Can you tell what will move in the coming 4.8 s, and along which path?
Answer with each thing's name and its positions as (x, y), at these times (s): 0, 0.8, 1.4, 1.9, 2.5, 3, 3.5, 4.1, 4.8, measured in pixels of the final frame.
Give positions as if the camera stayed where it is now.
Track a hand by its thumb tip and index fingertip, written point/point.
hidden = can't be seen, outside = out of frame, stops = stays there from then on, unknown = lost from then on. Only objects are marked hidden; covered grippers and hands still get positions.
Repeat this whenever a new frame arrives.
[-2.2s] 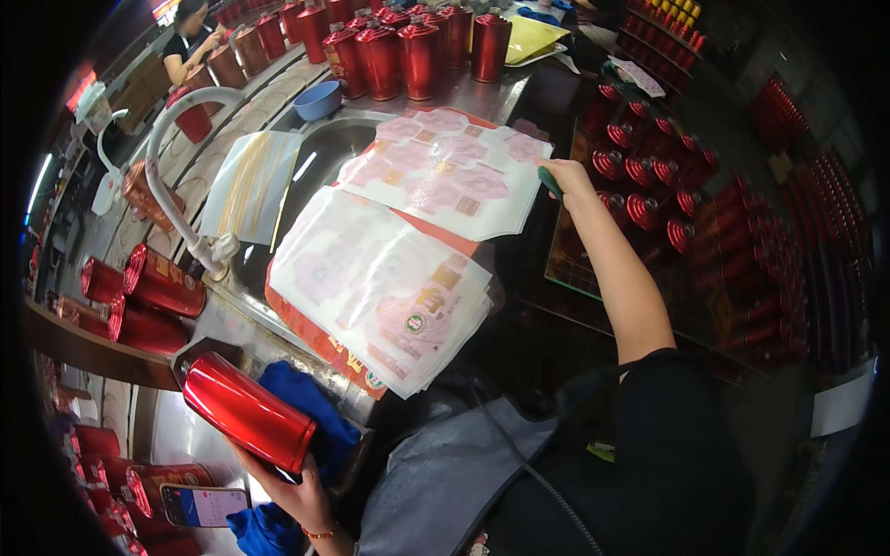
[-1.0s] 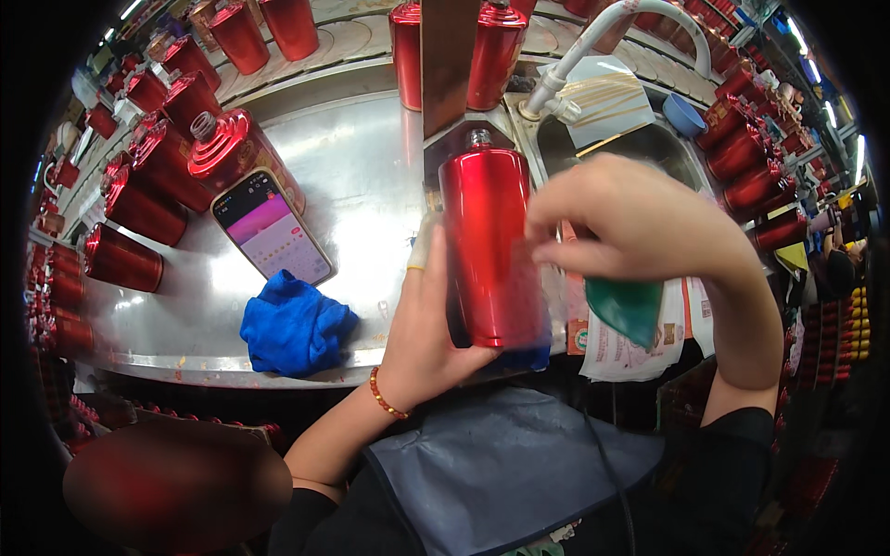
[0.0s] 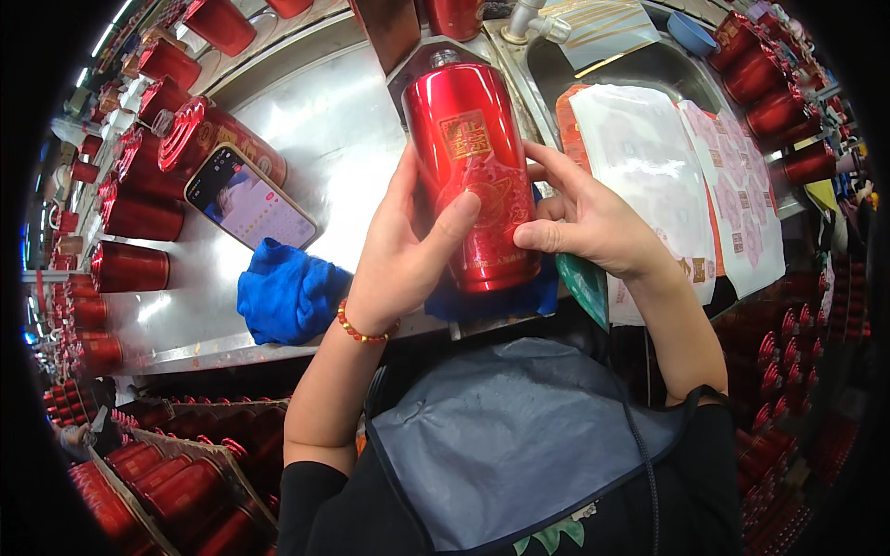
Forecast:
green plastic squeegee: (584, 285) (595, 253) (586, 256) (579, 254) (583, 243) (587, 269) (584, 263) (536, 163) (568, 199)
left hand: (480, 199)/(448, 135) (450, 168)/(429, 127) (463, 148)/(449, 114) (486, 148)/(461, 123) (482, 138)/(465, 124) (480, 217)/(437, 136) (465, 200)/(439, 137) (473, 246)/(419, 158) (496, 320)/(402, 155)
right hand: (516, 230)/(509, 151) (526, 189)/(509, 151) (516, 188)/(501, 157) (511, 182)/(495, 158) (516, 173)/(497, 151) (517, 216)/(499, 160) (516, 199)/(498, 159) (545, 159)/(528, 126) (572, 193)/(565, 169)

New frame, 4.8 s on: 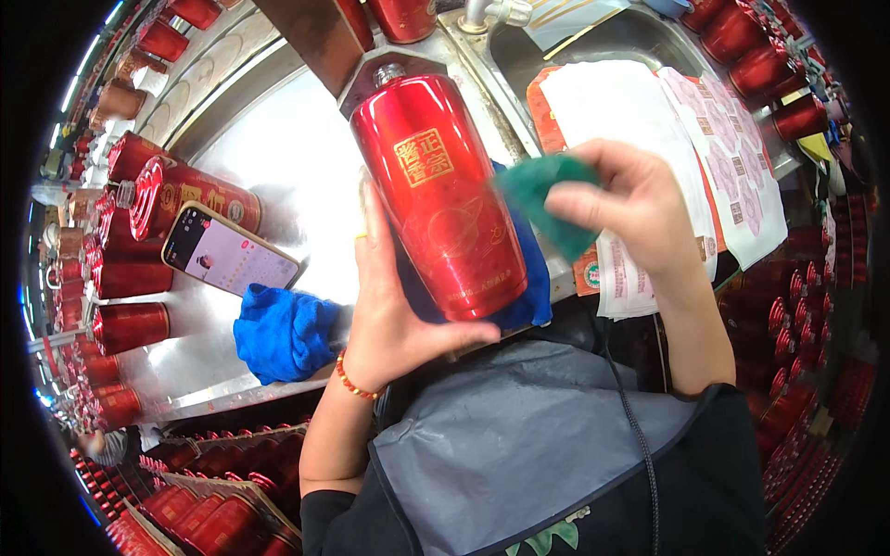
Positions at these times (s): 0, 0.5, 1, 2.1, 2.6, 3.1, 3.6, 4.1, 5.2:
red metallic bottle: (438, 195) (447, 188) (448, 188) (434, 198) (441, 196) (440, 191) (397, 186) (399, 179) (404, 197)
red metallic bottle: (800, 117) (800, 117) (800, 117) (800, 117) (800, 117) (800, 117) (800, 117) (800, 117) (777, 108)
green plastic squeegee: (549, 199) (513, 204) (476, 254) (444, 97) (485, 365) (472, 222) (462, 261) (510, 331) (801, 111)
pink film decal with gold print: (448, 211) (479, 195) (504, 188) (418, 218) (440, 217) (428, 211) (373, 205) (365, 192) (364, 216)
left hand: (492, 333)/(367, 181) (493, 290)/(372, 173) (499, 284)/(381, 170) (457, 301)/(373, 198) (472, 303)/(387, 192) (466, 299)/(391, 188) (437, 288)/(354, 198) (420, 261)/(330, 178) (436, 303)/(315, 202)
right hand: (553, 193)/(542, 166) (538, 177)/(517, 140) (532, 290)/(478, 282) (482, 160)/(469, 144) (516, 304)/(489, 304) (513, 239)/(499, 216) (485, 297)/(488, 273) (519, 326)/(500, 292) (803, 84)/(812, 91)

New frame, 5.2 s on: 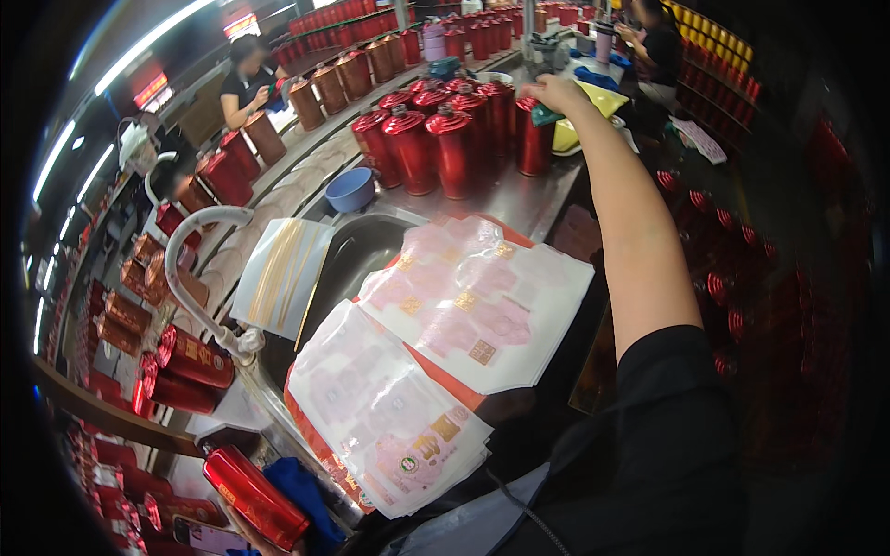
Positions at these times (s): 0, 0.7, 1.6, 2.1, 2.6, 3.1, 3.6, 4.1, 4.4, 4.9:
red metallic bottle: (534, 136) (546, 168) (341, 310) (365, 484) (375, 497) (379, 498) (383, 498) (388, 497) stops
green plastic squeegee: (545, 115) (632, 135) (409, 283) (531, 225) (549, 235) (565, 229) (576, 225) (568, 226) (567, 229) (556, 281)
pink film decal with gold print: hidden hidden hidden (494, 274) (494, 274) (494, 274) (494, 274) (494, 274) (493, 277) (403, 378)
left hand: (302, 541)/(223, 508) (314, 547)/(234, 508) outside/(222, 484) (361, 547)/(340, 475) (343, 552)/(353, 486) (343, 551)/(353, 489) (351, 546)/(356, 489) (357, 543)/(359, 489) stops
right hand: (521, 90)/(540, 80) (552, 83)/(548, 86) (241, 273)/(310, 195) (485, 221)/(513, 215) (513, 236)/(546, 228) (530, 227)/(551, 227) (540, 226)/(561, 226) (535, 224)/(558, 226) (534, 225)/(549, 224) (507, 254)/(517, 248)

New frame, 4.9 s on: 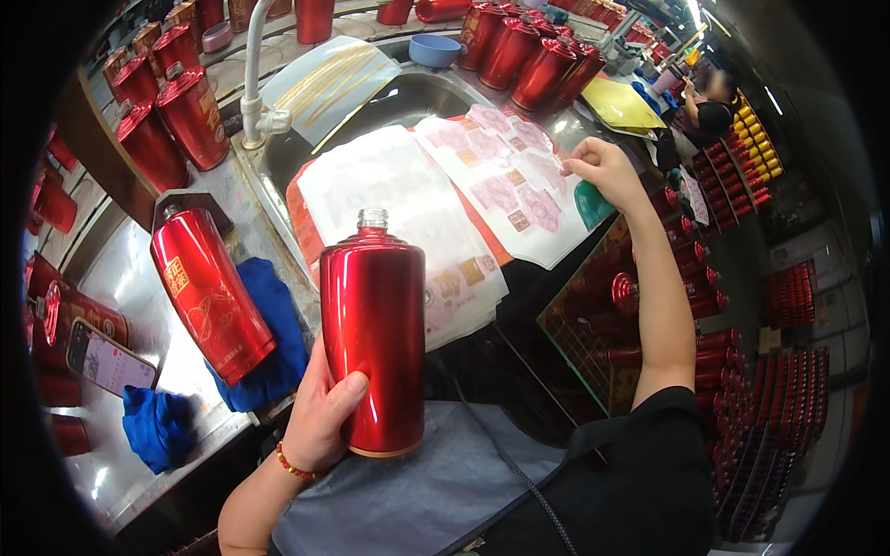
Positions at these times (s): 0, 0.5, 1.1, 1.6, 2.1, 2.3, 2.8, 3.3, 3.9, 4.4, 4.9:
red metallic bottle: (374, 342) (374, 322) (357, 324) (343, 316) (347, 317) (353, 316) (355, 315) (343, 314) stops
green plastic squeegee: (592, 204) (578, 429) (450, 355) (469, 389) (466, 403) (472, 382) (467, 393) (465, 379) (467, 379) (458, 376) (459, 378)
pink film decal with gold print: (553, 170) (377, 434) (300, 383) (323, 342) (345, 344) (347, 344) (349, 338) (354, 329) (357, 328) (349, 325) (347, 324)
left hand: (361, 376)/(357, 313) (331, 323)/(358, 285) (361, 353)/(344, 286) (368, 354)/(326, 288) (339, 345)/(324, 281) (329, 338)/(331, 282) (312, 334)/(329, 277) (341, 348)/(324, 283) (347, 356)/(322, 283) (312, 340)/(317, 287) (310, 340)/(319, 291)
right hand: (567, 163)/(573, 165) (507, 386)/(517, 373) (378, 288)/(381, 273) (386, 354)/(376, 263) (391, 374)/(377, 266) (396, 345)/(380, 269) (398, 362)/(376, 265) (387, 336)/(369, 267) (389, 339)/(367, 264) (389, 329)/(362, 266) (390, 332)/(362, 263)

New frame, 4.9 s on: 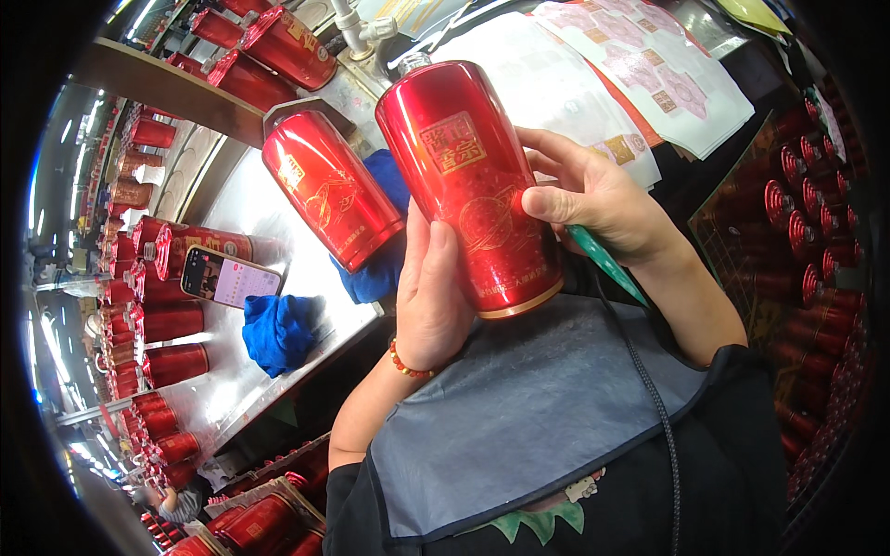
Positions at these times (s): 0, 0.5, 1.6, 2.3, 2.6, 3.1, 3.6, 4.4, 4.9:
green plastic squeegee: (605, 263) (611, 274) (609, 303) (599, 222) (594, 154) (601, 205) (584, 211) (574, 196) (603, 265)
pink film decal with gold print: (480, 200) (483, 201) (478, 200) (473, 198) (474, 196) (486, 206) (499, 206) (483, 202) (470, 204)
left hand: (438, 219)/(449, 172) (457, 224)/(448, 164) (453, 224)/(449, 164) (449, 222)/(442, 167) (410, 212)/(447, 169) (438, 227)/(451, 169) (500, 240)/(451, 166) (434, 216)/(454, 173) (417, 216)/(444, 176)
right hand: (525, 196)/(494, 138) (523, 219)/(496, 138) (522, 265)/(505, 135) (559, 140)/(510, 130) (593, 110)/(548, 91) (527, 106)/(507, 95) (478, 156)/(475, 83) (474, 124)/(469, 76) (508, 207)/(487, 132)

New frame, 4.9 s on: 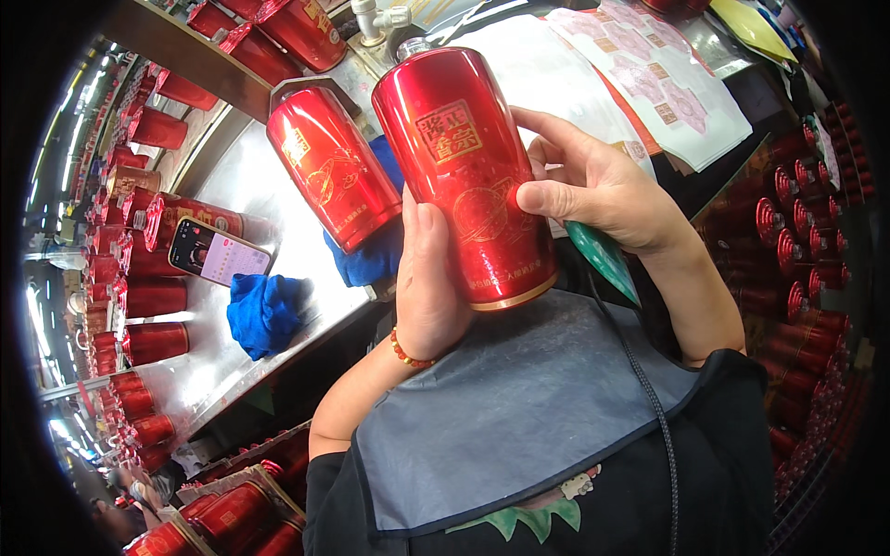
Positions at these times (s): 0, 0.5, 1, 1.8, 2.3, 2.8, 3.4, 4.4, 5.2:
red metallic bottle: (464, 178) (463, 179) (472, 177) (484, 179) (457, 143) (463, 149) (494, 160) (546, 185) (487, 185)
green plastic squeegee: (602, 260) (601, 259) (623, 149) (515, 87) (530, 271) (565, 279) (545, 307) (602, 158) (612, 125)
pink film decal with gold print: (474, 192) (473, 192) (487, 200) (504, 202) (470, 160) (488, 151) (525, 164) (576, 199) (474, 208)
left hand: (421, 198)/(449, 164) (398, 200)/(455, 164) (502, 249)/(444, 157) (526, 259)/(447, 151) (415, 205)/(443, 126) (382, 163)/(429, 111) (421, 169)/(449, 118) (465, 178)/(490, 132) (413, 184)/(505, 157)
right hand: (517, 195)/(496, 124) (515, 191)/(493, 128) (603, 71)/(542, 94) (516, 109)/(502, 64) (575, 298)/(545, 283) (588, 291)/(546, 256) (578, 303)/(533, 278) (587, 206)/(564, 166) (607, 164)/(607, 136)

